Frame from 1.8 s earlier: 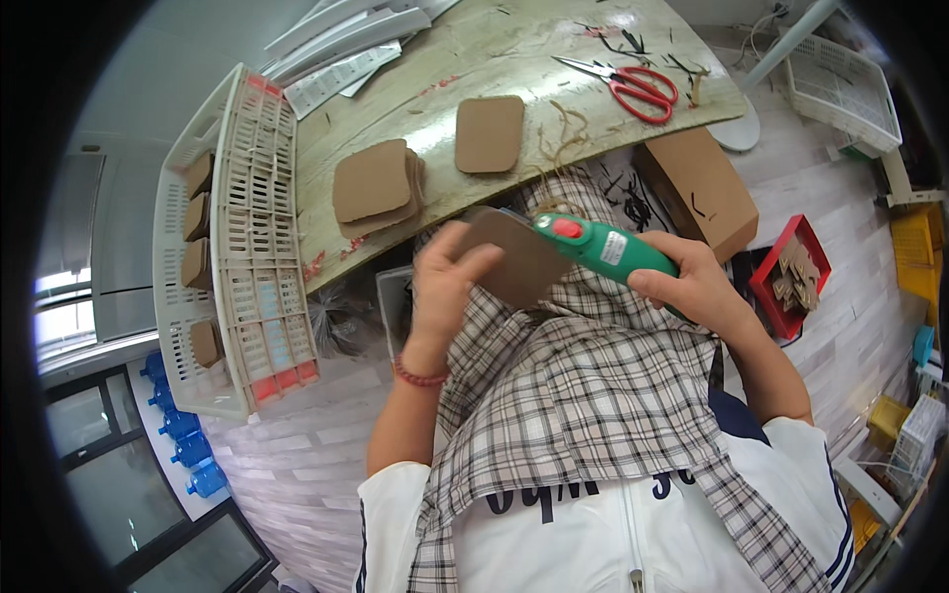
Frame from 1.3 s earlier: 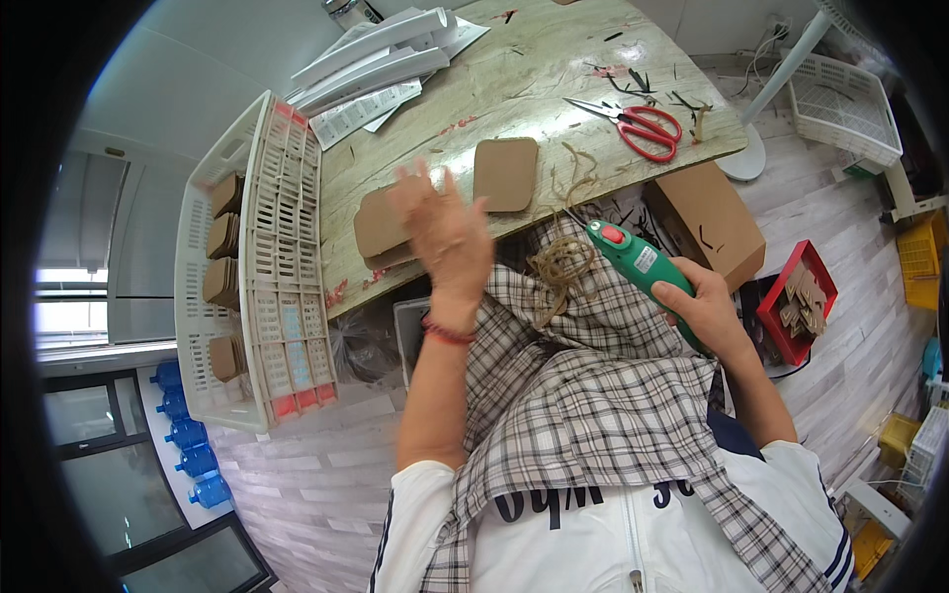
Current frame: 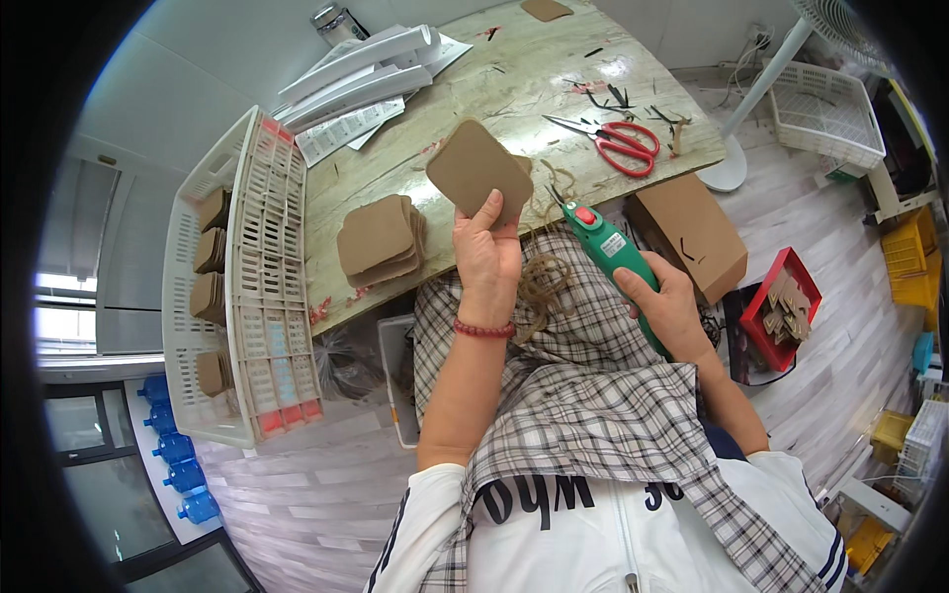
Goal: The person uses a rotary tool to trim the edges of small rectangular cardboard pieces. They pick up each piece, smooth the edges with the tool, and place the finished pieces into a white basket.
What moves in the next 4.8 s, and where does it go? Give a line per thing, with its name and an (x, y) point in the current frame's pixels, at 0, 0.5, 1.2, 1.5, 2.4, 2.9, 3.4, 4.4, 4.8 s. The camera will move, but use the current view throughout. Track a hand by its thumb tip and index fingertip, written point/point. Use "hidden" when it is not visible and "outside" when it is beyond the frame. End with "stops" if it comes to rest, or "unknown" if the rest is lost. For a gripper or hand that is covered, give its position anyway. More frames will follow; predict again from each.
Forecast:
green electric trimming tool: (615, 252) (612, 251) (624, 230) (640, 258) (636, 291) (635, 308) (627, 313) (623, 264) (630, 265)
brown rounded cardboard piece: (479, 173) (492, 177) (537, 215) (528, 239) (548, 297) (515, 294) (528, 305) (356, 231) (367, 230)
left hand: (494, 191)/(479, 173) (513, 200)/(491, 179) (549, 243)/(537, 215) (519, 259)/(518, 226) (527, 316)/(539, 291) (498, 280)/(500, 265) (515, 288)/(517, 276) (339, 235)/(328, 216) (488, 208)/(451, 184)
right hand: (619, 274)/(619, 271) (615, 269)/(613, 268) (629, 252)/(627, 255) (651, 281)/(649, 278) (648, 310)/(645, 309) (651, 325)/(650, 326) (641, 331)/(640, 326) (637, 282)/(636, 287) (642, 283)/(639, 288)

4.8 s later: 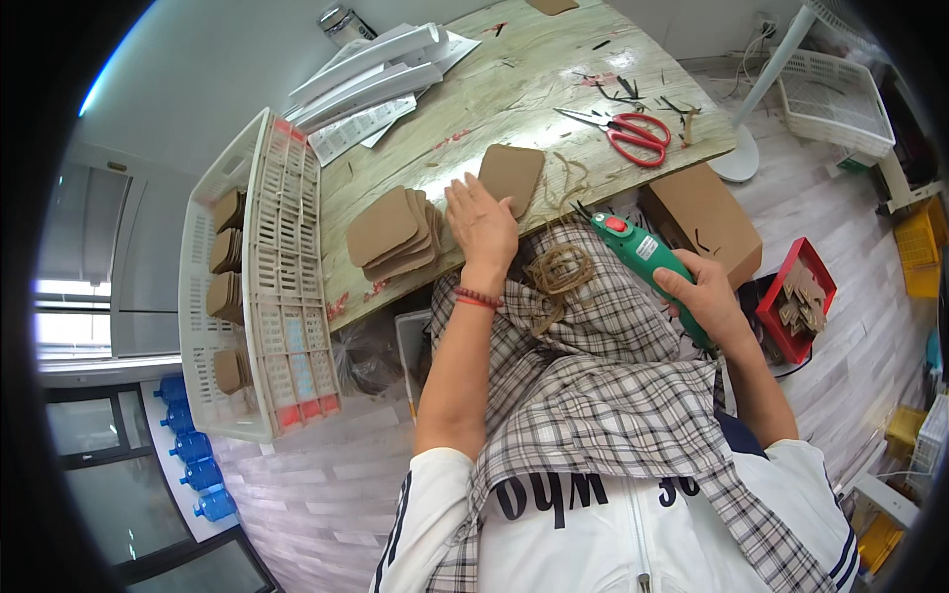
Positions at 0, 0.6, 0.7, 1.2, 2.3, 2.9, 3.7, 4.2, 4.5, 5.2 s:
green electric trimming tool: (648, 255) (642, 244) (638, 238) (626, 233) (655, 253) (640, 272) (644, 291) (637, 302) (632, 302) (597, 270)
brown rounded cardboard piece: (512, 178) (499, 161) (497, 158) (514, 159) (540, 226) (563, 271) (526, 288) (535, 305) (540, 309) (508, 297)
left hand: (506, 200)/(469, 176) (503, 180)/(486, 172) (503, 178)/(484, 162) (519, 181)/(505, 164) (529, 245)/(525, 219) (548, 287)/(551, 260) (514, 276)/(510, 261) (527, 285)/(525, 275) (533, 289)/(532, 278) (488, 271)/(486, 234)
right hand: (659, 273)/(657, 278) (647, 264)/(647, 265) (643, 259)/(642, 260) (628, 255)/(627, 254) (665, 275)/(665, 275) (649, 294)/(650, 291) (659, 306)/(658, 311) (653, 319)/(653, 317) (648, 318)/(649, 316) (615, 290)/(614, 292)

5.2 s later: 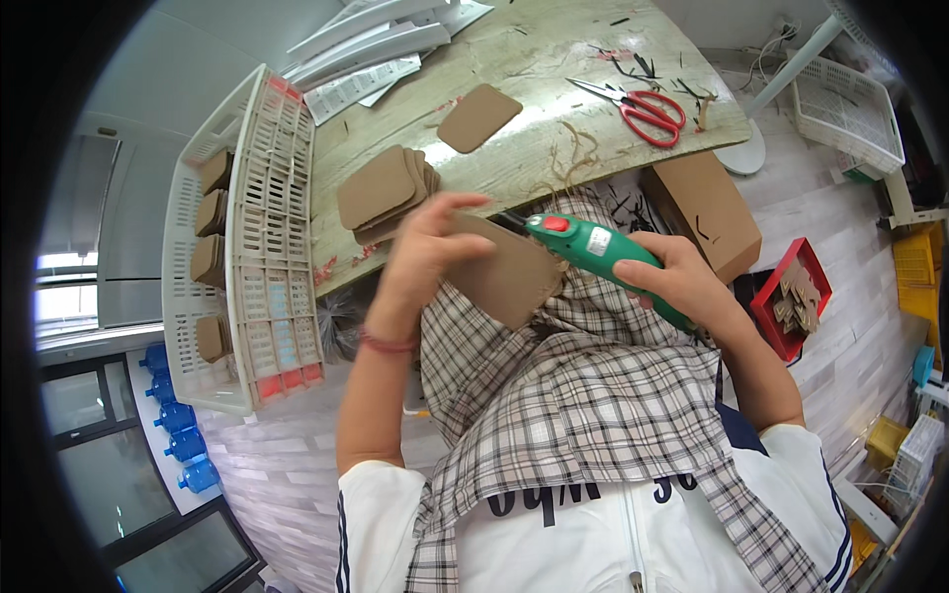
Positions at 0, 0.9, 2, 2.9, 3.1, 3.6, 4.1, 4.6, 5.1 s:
green electric trimming tool: (599, 248) (647, 239) (623, 214) (640, 191) (650, 213) (635, 251) (629, 250) (628, 265) (620, 272)
brown rounded cardboard piece: (503, 271) (375, 188) stops
brown rounded cardboard piece: (479, 119) (498, 132) (499, 137) (546, 175) (539, 190) (545, 237) (531, 260) (503, 262) (525, 278)
left hand: (482, 243)/(481, 203) (492, 151)/(461, 135) (513, 152)/(489, 135) (558, 197)/(540, 172) (538, 210)/(530, 181) (531, 258)/(534, 221) (511, 266)/(510, 241) (487, 248)/(484, 237) (516, 262)/(516, 250)
right hand: (618, 270)/(615, 271) (658, 262)/(655, 262) (627, 236)/(627, 238) (645, 214)/(641, 215) (658, 237)/(654, 237) (643, 276)/(647, 264) (644, 269)/(642, 270) (646, 281)/(649, 291) (638, 291)/(637, 291)

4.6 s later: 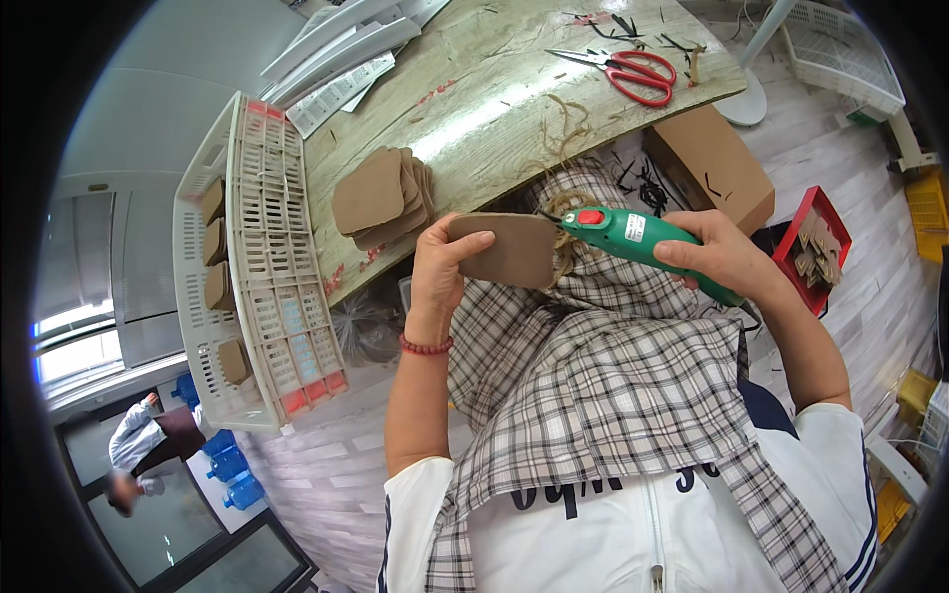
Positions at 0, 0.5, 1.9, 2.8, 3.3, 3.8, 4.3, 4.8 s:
green electric trimming tool: (635, 236) (628, 244) (614, 230) (626, 210) (624, 200) (514, 103) (502, 108) (502, 108)
brown rounded cardboard piece: (503, 249) (528, 263) (494, 269) (403, 206) (406, 199) hidden hidden hidden
stack of brown cardboard pieces: (383, 200) (383, 200) (383, 200) (383, 200) (389, 218) (391, 198) (380, 162) (373, 153)
left hand: (489, 235)/(484, 224) (521, 246)/(518, 233) (469, 253)/(468, 241) (397, 219)/(385, 168) (405, 214)/(384, 169) (410, 205)/(367, 139) (415, 187)/(356, 112) (407, 197)/(352, 122)
right hand: (656, 252)/(661, 261) (648, 263)/(649, 261) (631, 253)/(633, 249) (640, 229)/(646, 232) (633, 214)/(640, 220) (516, 125)/(522, 81) (445, 173)/(445, 91) (431, 196)/(403, 106)

